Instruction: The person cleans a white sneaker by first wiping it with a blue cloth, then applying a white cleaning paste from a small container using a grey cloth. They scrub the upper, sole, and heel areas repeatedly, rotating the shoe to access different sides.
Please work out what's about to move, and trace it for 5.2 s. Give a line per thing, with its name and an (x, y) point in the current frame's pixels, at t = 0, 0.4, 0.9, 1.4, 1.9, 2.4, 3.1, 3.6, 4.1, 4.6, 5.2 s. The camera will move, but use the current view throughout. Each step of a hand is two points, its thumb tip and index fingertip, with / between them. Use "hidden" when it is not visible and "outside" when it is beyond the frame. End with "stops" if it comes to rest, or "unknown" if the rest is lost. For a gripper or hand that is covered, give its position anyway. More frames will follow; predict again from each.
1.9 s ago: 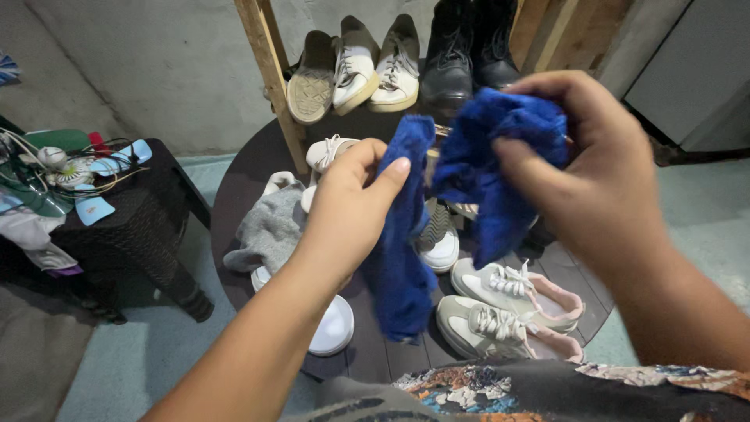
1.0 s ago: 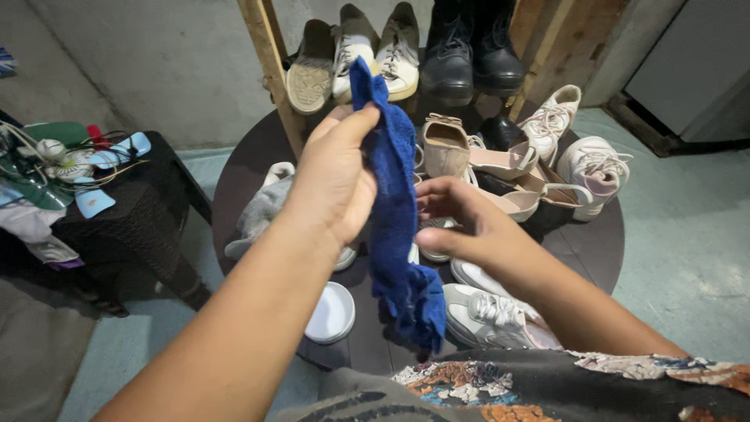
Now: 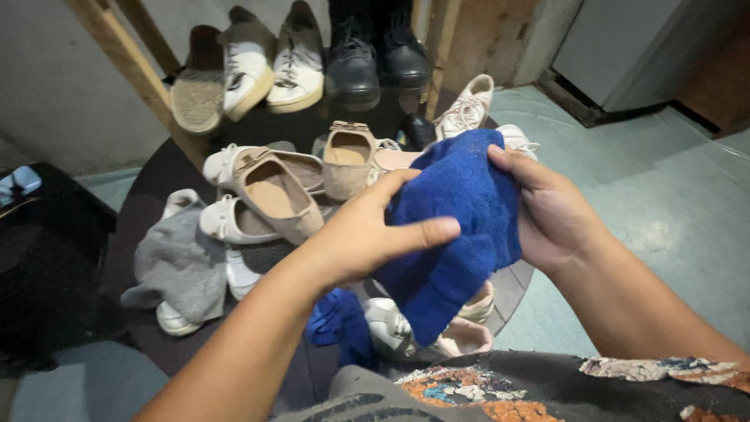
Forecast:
blue cloth: (451, 223) (496, 177) (572, 207) (600, 206) (590, 191) (560, 177) (604, 150) (640, 155) (662, 161) (665, 120) (618, 161)
white sneaker with tan sole: (471, 304) (471, 304) (471, 304) (437, 271) (495, 253) (532, 225) (521, 187) (548, 160) (570, 153) (568, 143) (582, 110)
left hand: (450, 228)/(437, 185) (481, 152)/(481, 141) (504, 222)/(480, 232) (504, 291)/(486, 295) (494, 227)/(490, 240) (498, 187)/(510, 172) (472, 171)/(477, 154) (494, 147)/(513, 122) (523, 139)/(537, 123) (499, 117)/(512, 86) (494, 80)/(515, 61)
right hand: (500, 152)/(471, 158) (572, 139)/(511, 152) (589, 187)/(564, 190) (641, 156)/(594, 173) (604, 156)/(584, 163) (578, 203)/(561, 171) (608, 161)/(594, 139) (612, 161)/(604, 132) (636, 168)/(641, 130) (672, 62)/(668, 41) (635, 79)/(614, 77)

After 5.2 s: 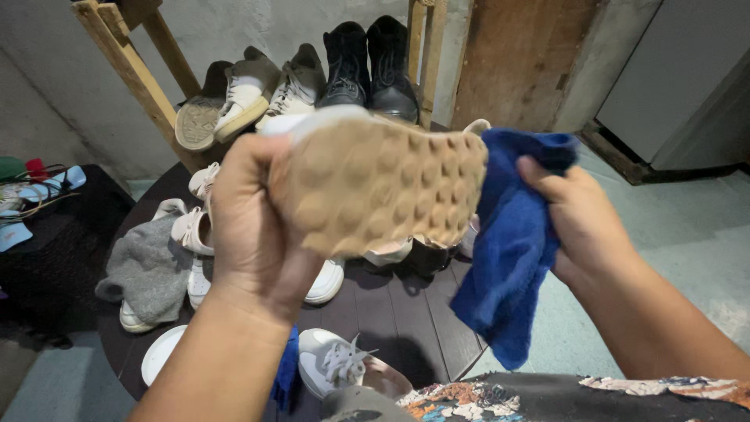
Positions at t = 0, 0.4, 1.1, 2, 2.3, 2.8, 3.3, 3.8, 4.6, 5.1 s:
blue cloth: (512, 234) (513, 156) (438, 261) (485, 283) (506, 207) (478, 250) (485, 273) (563, 159) (544, 216) (584, 227)
white sneaker with tan sole: (375, 182) (377, 214) (382, 153) (374, 172) (372, 161) (361, 144) (434, 193) (408, 230) (423, 232) (425, 242)
left hand: (283, 147)/(322, 132) (337, 149)/(354, 150) (317, 82)/(374, 81) (298, 100)/(333, 85) (290, 110)/(319, 91) (263, 105)/(290, 81) (333, 127)/(393, 129) (402, 140)/(416, 208) (395, 121)/(427, 164) (414, 123)/(425, 196)
right hand: (523, 155)/(512, 151) (535, 81)/(535, 73) (431, 254)/(413, 212) (479, 260)/(461, 223) (495, 165)/(497, 125) (479, 210)/(481, 183) (547, 154)/(513, 146) (561, 112)/(562, 88) (498, 182)/(458, 159) (561, 191)/(499, 179)

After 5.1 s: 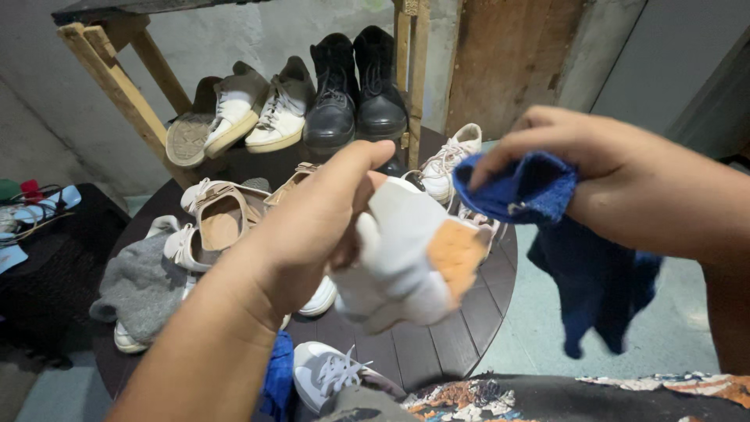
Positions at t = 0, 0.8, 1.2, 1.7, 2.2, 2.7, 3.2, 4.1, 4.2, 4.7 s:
blue cloth: (562, 234) (515, 272) (531, 226) (515, 248) (470, 253) (473, 221) (485, 242) (464, 209) (448, 226) (449, 231)
white sneaker with tan sole: (404, 256) (404, 265) (410, 245) (390, 230) (368, 194) (375, 210) (376, 210) (369, 215) (361, 223) (356, 209)
left hand: (388, 139)/(403, 210) (410, 181)/(420, 214) (411, 202)/(419, 204) (378, 206)/(393, 195) (344, 170)/(361, 165) (365, 166)/(376, 171) (347, 175)/(352, 188) (342, 177)/(358, 181) (349, 177)/(363, 183) (335, 162)/(350, 169)
right hand: (539, 199)/(478, 189) (498, 235)/(435, 236) (507, 191)/(459, 186) (482, 218)/(451, 213) (459, 216)/(432, 199) (443, 197)/(423, 173) (466, 179)/(448, 158) (454, 214)/(429, 171) (446, 230)/(420, 189) (421, 234)/(406, 187)

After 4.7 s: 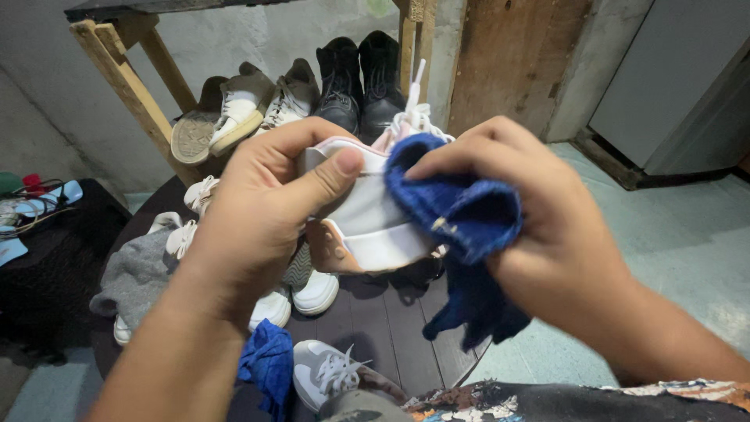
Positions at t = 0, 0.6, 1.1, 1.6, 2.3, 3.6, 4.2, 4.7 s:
blue cloth: (463, 229) (465, 234) (457, 246) (438, 249) (421, 270) (459, 276) (470, 238) (459, 256)
white sneaker with tan sole: (369, 205) (361, 176) (356, 178) (347, 188) (342, 203) (434, 213) (410, 225) (398, 265)
left hand: (351, 158)/(363, 165) (311, 130)/(324, 143) (309, 118)/(323, 130) (312, 145)/(331, 151) (319, 166)/(332, 175) (432, 266)/(433, 174) (403, 255)/(401, 236) (422, 283)/(416, 251)
right hand: (435, 231)/(421, 184) (433, 217)/(424, 177) (428, 213)/(419, 174) (413, 249)/(407, 203) (387, 283)/(385, 234) (474, 164)/(456, 169) (452, 251)/(435, 222) (454, 285)/(443, 241)

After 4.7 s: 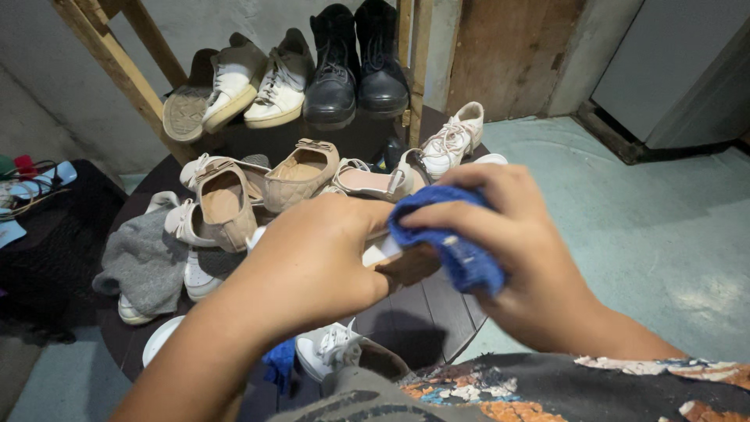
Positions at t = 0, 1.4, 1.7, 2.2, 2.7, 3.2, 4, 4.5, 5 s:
blue cloth: (457, 243) (496, 220) (515, 189) (491, 237) (519, 241) (471, 269) (505, 207) (453, 267) (498, 207)
white sneaker with tan sole: (393, 252) (399, 187) (381, 162) (374, 164) (329, 124) (393, 137) (371, 201) (371, 170) (381, 176)
left hand: (417, 271)/(412, 237) (382, 177)/(381, 160) (349, 162)/(349, 122) (343, 149)/(347, 112) (221, 108)/(243, 82) (319, 159)/(318, 112) (381, 202)/(389, 205) (377, 182)/(361, 177) (397, 190)/(392, 179)
right hand: (452, 272)/(440, 227) (478, 195)/(470, 166) (506, 126)/(494, 97) (471, 202)/(459, 166) (550, 159)/(524, 165) (517, 123)/(492, 136) (478, 133)/(483, 110) (410, 257)/(390, 216) (473, 132)/(473, 102)

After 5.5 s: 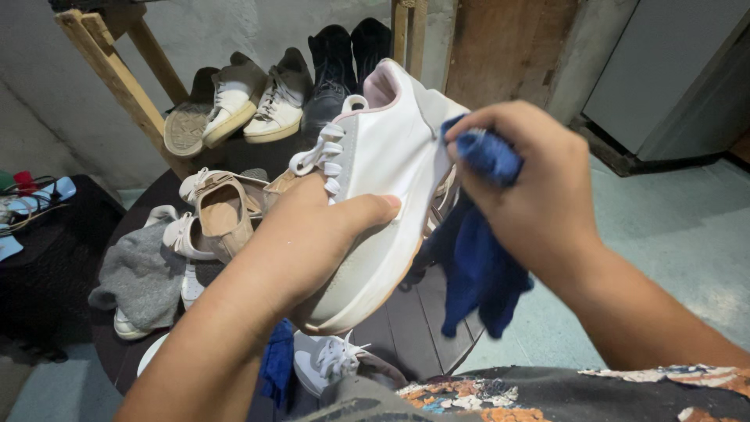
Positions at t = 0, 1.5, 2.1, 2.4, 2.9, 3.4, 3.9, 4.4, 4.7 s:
blue cloth: (480, 234) (523, 214) (465, 280) (512, 225) (501, 251) (442, 294) (385, 271) stops
white sneaker with tan sole: (375, 188) (393, 188) (391, 167) (396, 169) (365, 180) (281, 189) (87, 212) outside outside
left hand: (391, 203)/(379, 200) (394, 216)/(385, 203) (393, 197)/(379, 184) (399, 199)/(357, 197) (366, 201)/(363, 182) (274, 187)/(299, 187) (55, 217)/(138, 216) outside outside
right hand: (455, 158)/(461, 136) (521, 96)/(525, 87) (418, 207)/(422, 180) (476, 136)/(485, 117) (460, 168)/(453, 162) (395, 253)/(395, 228) (187, 204)/(205, 184) outside outside/(4, 296)

